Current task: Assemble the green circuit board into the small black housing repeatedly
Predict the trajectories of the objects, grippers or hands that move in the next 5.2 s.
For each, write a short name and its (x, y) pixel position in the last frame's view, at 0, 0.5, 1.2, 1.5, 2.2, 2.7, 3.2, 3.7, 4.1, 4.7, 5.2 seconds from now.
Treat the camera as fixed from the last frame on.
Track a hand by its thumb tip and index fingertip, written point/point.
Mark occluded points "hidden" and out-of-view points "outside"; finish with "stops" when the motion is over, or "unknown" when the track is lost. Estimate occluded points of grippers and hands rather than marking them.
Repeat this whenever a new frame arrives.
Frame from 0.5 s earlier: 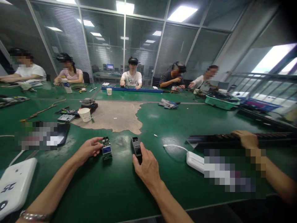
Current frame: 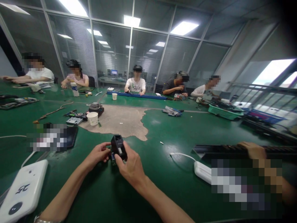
small black housing: (119, 147) (114, 152) (116, 150) (116, 150) (137, 147) (149, 158) (145, 152) (116, 145) (114, 151) stops
left hand: (113, 149)/(114, 144) (109, 144)/(110, 141) (113, 147)/(113, 143) (113, 146)/(114, 143) (112, 150)/(114, 142) (114, 149)/(115, 142) (114, 150)/(115, 142) (113, 148)/(115, 142) (110, 147)/(112, 143) (113, 146)/(113, 143) (113, 147)/(114, 143)
right hand: (119, 156)/(123, 141) (111, 162)/(118, 146) (113, 160)/(120, 144) (113, 158)/(119, 143) (137, 154)/(141, 141) (148, 166)/(154, 152) (144, 159)/(148, 147) (115, 154)/(121, 141) (113, 161)/(118, 146) stops

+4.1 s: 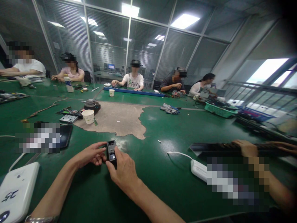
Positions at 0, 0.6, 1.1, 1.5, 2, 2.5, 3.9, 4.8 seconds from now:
small black housing: (111, 152) (113, 151) (112, 152) (115, 146) (147, 157) (149, 157) (112, 152) (114, 151)
right hand: (110, 163)/(116, 147) (109, 163)/(114, 149) (110, 163)/(115, 148) (112, 157)/(119, 142) (148, 163)/(151, 152) (148, 166)/(154, 152) (111, 166)/(116, 147) (113, 160)/(116, 144)

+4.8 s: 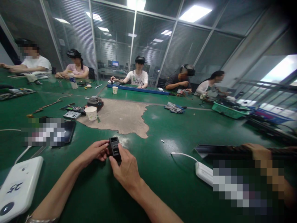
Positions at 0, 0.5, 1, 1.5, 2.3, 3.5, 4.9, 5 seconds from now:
small black housing: (115, 149) (140, 146) (150, 159) (149, 158) (114, 146) (113, 150) (155, 163) (155, 162)
right hand: (114, 158)/(118, 143) (140, 154)/(145, 141) (148, 168)/(157, 154) (149, 165)/(156, 153) (111, 155)/(118, 139) (110, 161)/(115, 144) (153, 171)/(160, 156) (154, 170)/(159, 156)

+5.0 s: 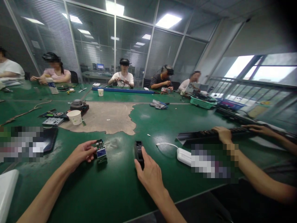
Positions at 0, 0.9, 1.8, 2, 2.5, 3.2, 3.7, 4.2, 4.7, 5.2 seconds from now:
small black housing: (139, 153) (99, 144) (99, 149) (99, 149) (100, 143) (139, 152) (140, 152) (108, 143) (98, 148) (97, 151)
right hand: (139, 160)/(143, 147) (98, 152)/(102, 139) (96, 159)/(101, 144) (95, 161)/(101, 144) (98, 152)/(103, 138) (139, 158)/(143, 145) (141, 159)/(146, 145) (109, 149)/(111, 137) (97, 157)/(103, 142) (94, 161)/(101, 144)

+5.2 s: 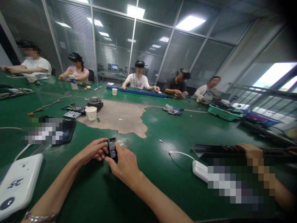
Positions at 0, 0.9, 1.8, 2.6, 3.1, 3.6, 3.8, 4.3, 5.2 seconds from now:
small black housing: (112, 149) (113, 146) (148, 159) (119, 148) (113, 146) (112, 150) (112, 149) (113, 148) (155, 158)
right hand: (109, 159)/(116, 143) (110, 154)/(117, 140) (145, 166)/(155, 152) (118, 156)/(124, 141) (110, 154)/(117, 140) (108, 159)/(115, 143) (108, 159)/(114, 145) (109, 158)/(114, 144) (155, 163)/(159, 152)

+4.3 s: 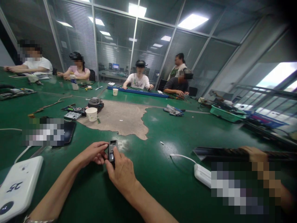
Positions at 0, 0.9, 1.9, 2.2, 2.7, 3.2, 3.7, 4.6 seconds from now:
small black housing: (113, 152) (155, 162) (123, 147) (114, 148) (112, 153) (113, 153) (113, 153) (152, 163)
left hand: (110, 144)/(111, 145) (112, 150)/(112, 142) (112, 149)/(113, 140) (110, 149)/(112, 142) (109, 147)/(109, 141) (110, 147)/(111, 141) (110, 148)/(112, 144) (111, 150)/(112, 141)
right hand: (109, 162)/(115, 147) (155, 168)/(160, 155) (121, 156)/(127, 141) (112, 157)/(119, 142) (109, 165)/(117, 147) (109, 163)/(114, 149) (109, 162)/(115, 148) (153, 169)/(157, 157)

